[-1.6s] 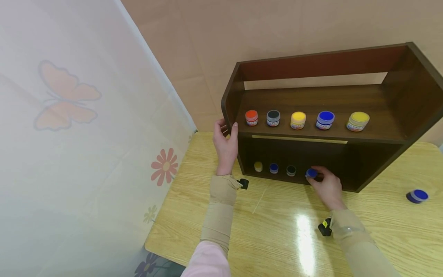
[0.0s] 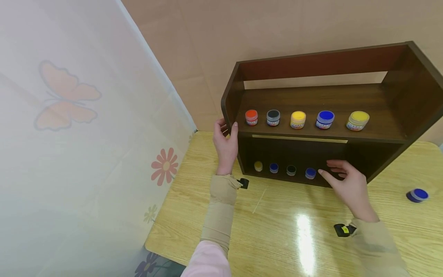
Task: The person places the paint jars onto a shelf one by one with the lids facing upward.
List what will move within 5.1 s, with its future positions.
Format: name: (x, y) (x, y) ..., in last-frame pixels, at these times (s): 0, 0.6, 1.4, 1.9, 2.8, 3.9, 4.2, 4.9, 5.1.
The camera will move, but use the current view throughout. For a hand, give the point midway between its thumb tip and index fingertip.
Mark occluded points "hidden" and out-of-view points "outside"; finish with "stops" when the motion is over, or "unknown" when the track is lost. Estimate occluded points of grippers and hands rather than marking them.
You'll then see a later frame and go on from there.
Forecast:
dark blue paint jar: (417, 195) (417, 195) (417, 195) (417, 195) (417, 195) (417, 195) (416, 196) (389, 192) (385, 193)
right hand: (330, 169) (343, 166) (413, 157) outside unknown

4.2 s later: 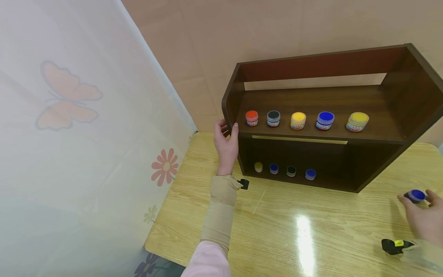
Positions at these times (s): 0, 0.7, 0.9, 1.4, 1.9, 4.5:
dark blue paint jar: (415, 196) (389, 193) (385, 194) (383, 195) (391, 190) (436, 161)
right hand: (429, 199) (400, 193) (396, 194) (395, 195) (400, 193) outside

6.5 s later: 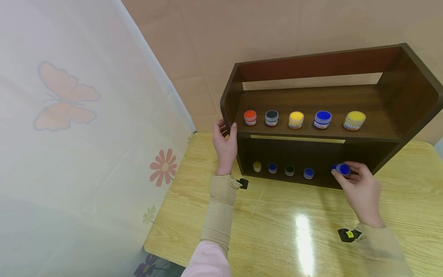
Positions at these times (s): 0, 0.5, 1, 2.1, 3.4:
dark blue paint jar: (341, 169) (335, 175) (334, 179) (330, 176) hidden
right hand: (347, 170) (340, 174) (338, 178) (336, 177) unknown

